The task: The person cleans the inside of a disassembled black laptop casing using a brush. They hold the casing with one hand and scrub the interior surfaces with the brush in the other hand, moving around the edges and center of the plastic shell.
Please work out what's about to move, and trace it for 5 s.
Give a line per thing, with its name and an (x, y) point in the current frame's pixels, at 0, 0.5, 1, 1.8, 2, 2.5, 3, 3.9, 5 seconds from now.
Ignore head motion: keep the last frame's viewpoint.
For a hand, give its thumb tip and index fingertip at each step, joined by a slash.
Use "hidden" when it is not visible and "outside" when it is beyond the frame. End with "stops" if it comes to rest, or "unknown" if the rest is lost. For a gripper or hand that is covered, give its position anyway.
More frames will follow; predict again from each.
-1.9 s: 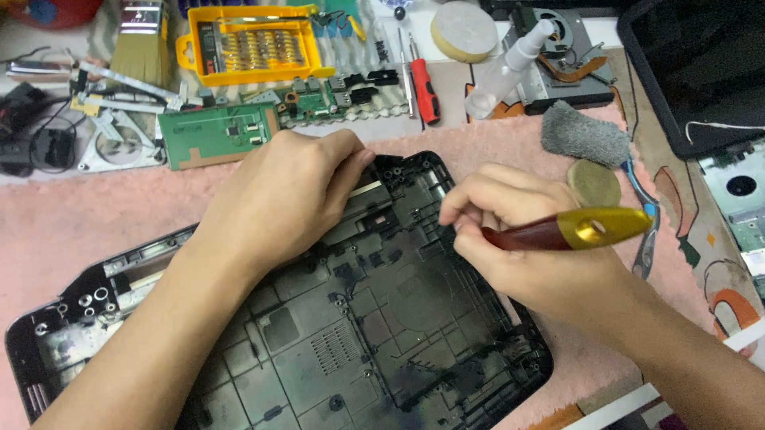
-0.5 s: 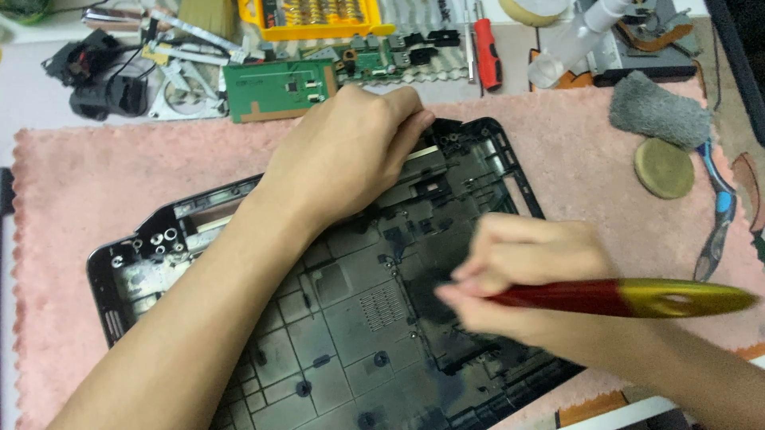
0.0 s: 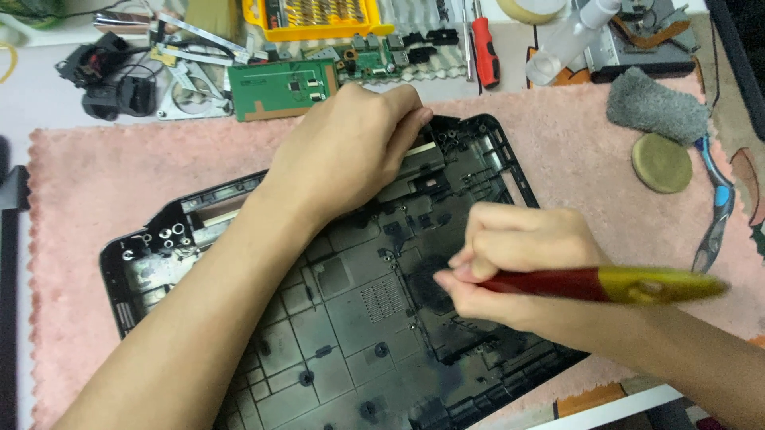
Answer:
black laptop bottom casing: (359, 293) (353, 290) (354, 292) (353, 290) (354, 286) (355, 257) (350, 258) (365, 267) (361, 201)
red and yellow handled brush: (562, 285) (608, 243) (608, 271) (567, 322) (618, 297) (544, 293) (743, 233) (611, 259) hidden
wooden brush with green tip: (213, 14) (213, 14) (213, 14) (213, 14) (213, 14) (213, 14) (213, 14) (213, 14) outside
left hand: (428, 117)/(392, 132) (423, 114)/(393, 129) (424, 117)/(394, 130) (425, 114)/(393, 130) (426, 113)/(392, 134) (430, 120)/(401, 136) (420, 119)/(393, 129) (272, 207)/(263, 172) (304, 209)/(283, 163)
right hand: (437, 280)/(498, 285) (480, 269)/(512, 279) (494, 236)/(545, 263) (428, 339)/(462, 347) (523, 302)/(570, 319) (493, 325)/(504, 333) (617, 264)/(614, 239) (578, 192)/(565, 193) outside

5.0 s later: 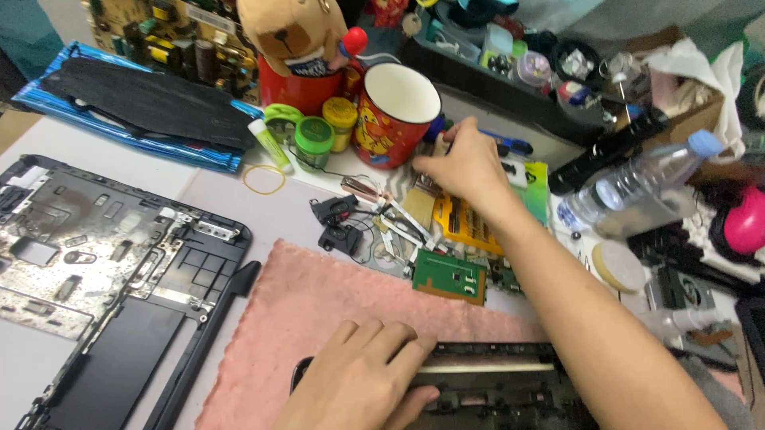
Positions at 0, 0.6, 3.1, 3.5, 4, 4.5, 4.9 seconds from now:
black laptop bottom casing: (466, 394) outside outside outside outside outside outside
wooden brush with green tip: (433, 167) (546, 230) (743, 422) (674, 367) (652, 355) (660, 372) (728, 392)
right hand: (414, 163)/(448, 140) (549, 203)/(552, 228) (655, 417)/(647, 393) (618, 379)/(608, 376) (604, 377)/(604, 389) (616, 395)/(608, 396) (652, 402)/(633, 387)

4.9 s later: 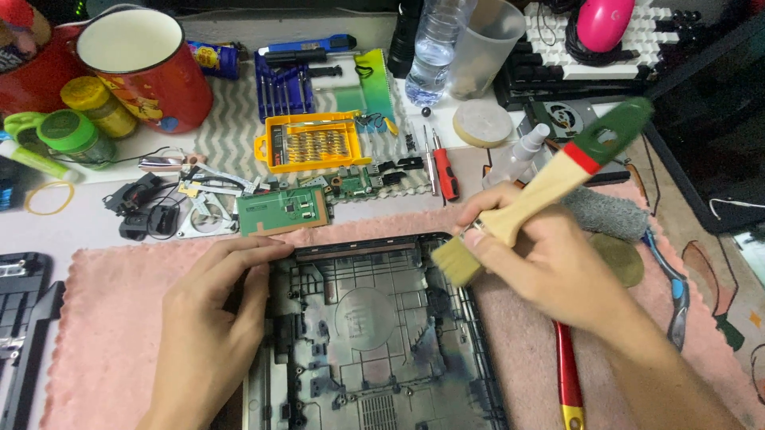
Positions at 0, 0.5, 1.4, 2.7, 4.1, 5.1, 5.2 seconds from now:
black laptop bottom casing: (365, 346) (367, 350) (363, 366) (363, 356) (377, 350) (376, 347) (372, 353)
wooden brush with green tip: (535, 197) (512, 212) (495, 230) (497, 281) (486, 214) (478, 255) (473, 286)
left hand: (260, 267)/(289, 256) (270, 264)/(291, 257) (247, 276)/(285, 257) (245, 287)/(293, 245) (450, 292)/(441, 211) (452, 294)/(437, 192) (451, 291)/(434, 186)
right hand: (473, 239)/(459, 233) (447, 247)/(461, 247) (436, 284)/(416, 262) (430, 275)/(417, 264) (463, 269)/(459, 243) (445, 259)/(444, 257) (445, 266)/(442, 264)

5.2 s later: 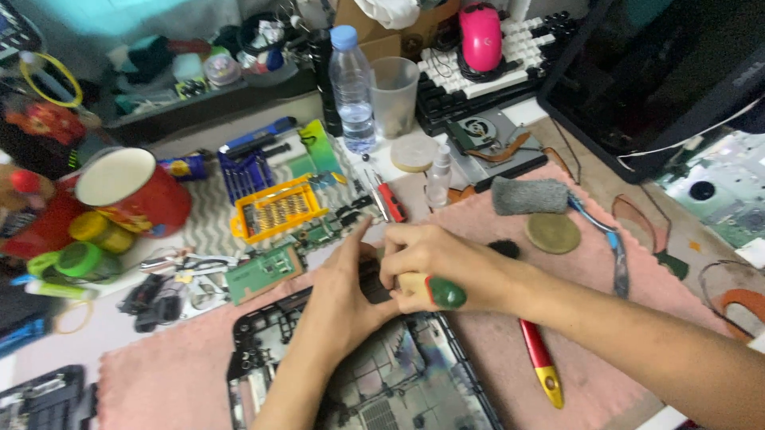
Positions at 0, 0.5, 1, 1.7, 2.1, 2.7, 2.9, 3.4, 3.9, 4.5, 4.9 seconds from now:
black laptop bottom casing: (365, 370) (364, 380) (366, 391) (366, 380) (366, 391) (358, 394) (359, 394) (358, 398) (355, 400) (357, 397) (368, 386)
wooden brush with green tip: (418, 287) (436, 277) (465, 255) (420, 221) (422, 216) (420, 230) (419, 233) (418, 236) (435, 214) (452, 229) (438, 224)
left hand: (412, 297)/(372, 217) (412, 298)/(361, 213) (408, 309)/(367, 220) (412, 313)/(375, 226) (414, 318)/(381, 228) (424, 330)/(385, 235) (428, 331)/(387, 237) (426, 333)/(388, 239) (418, 337)/(383, 238) (393, 281)/(385, 236) (361, 277)/(385, 232)
right hand: (392, 277)/(388, 276) (387, 280)/(390, 277) (407, 265)/(402, 255) (395, 285)/(409, 262) (401, 287)/(411, 272) (409, 301)/(409, 282) (400, 298)/(406, 279) (407, 304)/(405, 287) (417, 276)/(403, 259) (406, 272)/(405, 258) (407, 262)/(392, 243)

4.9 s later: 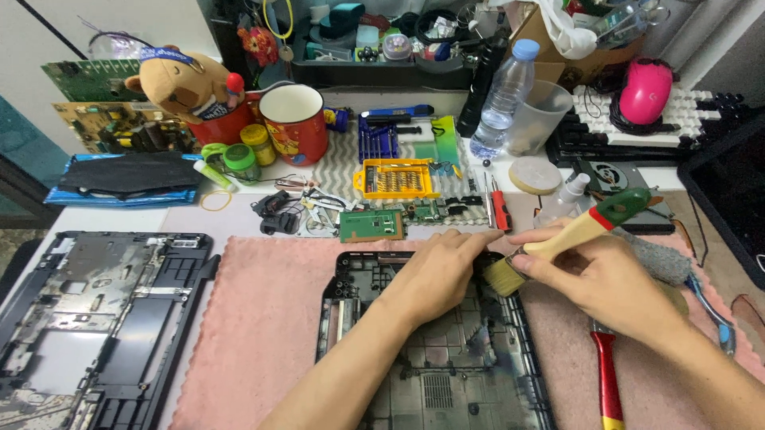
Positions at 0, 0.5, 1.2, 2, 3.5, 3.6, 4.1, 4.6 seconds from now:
wooden brush with green tip: (564, 241) (546, 244) (532, 215) (526, 222) (539, 227) (508, 244) (513, 236) (537, 228)
left hand: (458, 263)/(497, 232) (438, 267)/(488, 224) (450, 252)/(492, 225) (450, 253)/(489, 224) (482, 233)/(488, 224) (480, 232)/(488, 223) (474, 227)/(486, 220) (472, 230)/(487, 220)
right hand: (519, 264)/(506, 243) (509, 268)/(494, 245) (498, 237)/(513, 259) (503, 238)/(513, 256) (496, 249)/(501, 258) (491, 262)/(495, 275) (494, 263)/(490, 262) (500, 249)/(494, 247)

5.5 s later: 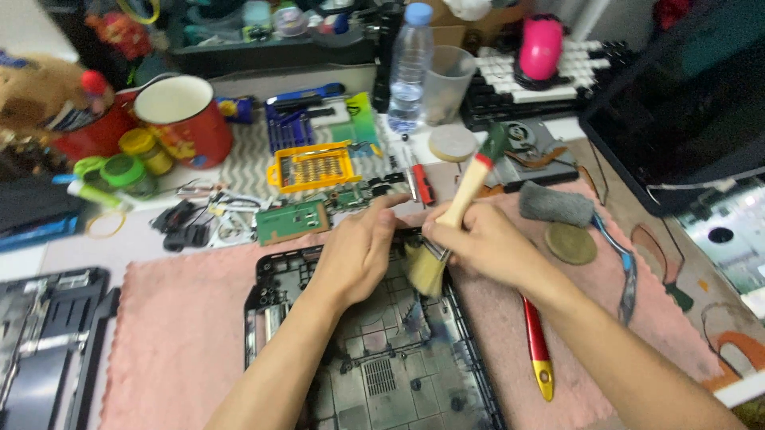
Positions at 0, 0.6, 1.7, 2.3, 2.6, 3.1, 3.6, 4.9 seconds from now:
wooden brush with green tip: (460, 205) (484, 210) (480, 210) (477, 212) (478, 211) (488, 205) (477, 196) (441, 253)
left hand: (383, 209)/(405, 197) (384, 208)/(409, 196) (391, 213)/(410, 200) (394, 214)/(410, 207) (398, 215)/(410, 210) (397, 218)/(407, 219) (400, 226)/(403, 228) (399, 235)/(394, 230)
right hand: (428, 230)/(418, 228) (443, 226)/(437, 219) (447, 225)/(441, 220) (442, 224)/(435, 219) (444, 221)/(436, 221) (441, 225)/(435, 219) (438, 222)/(434, 223) (425, 260)/(451, 289)

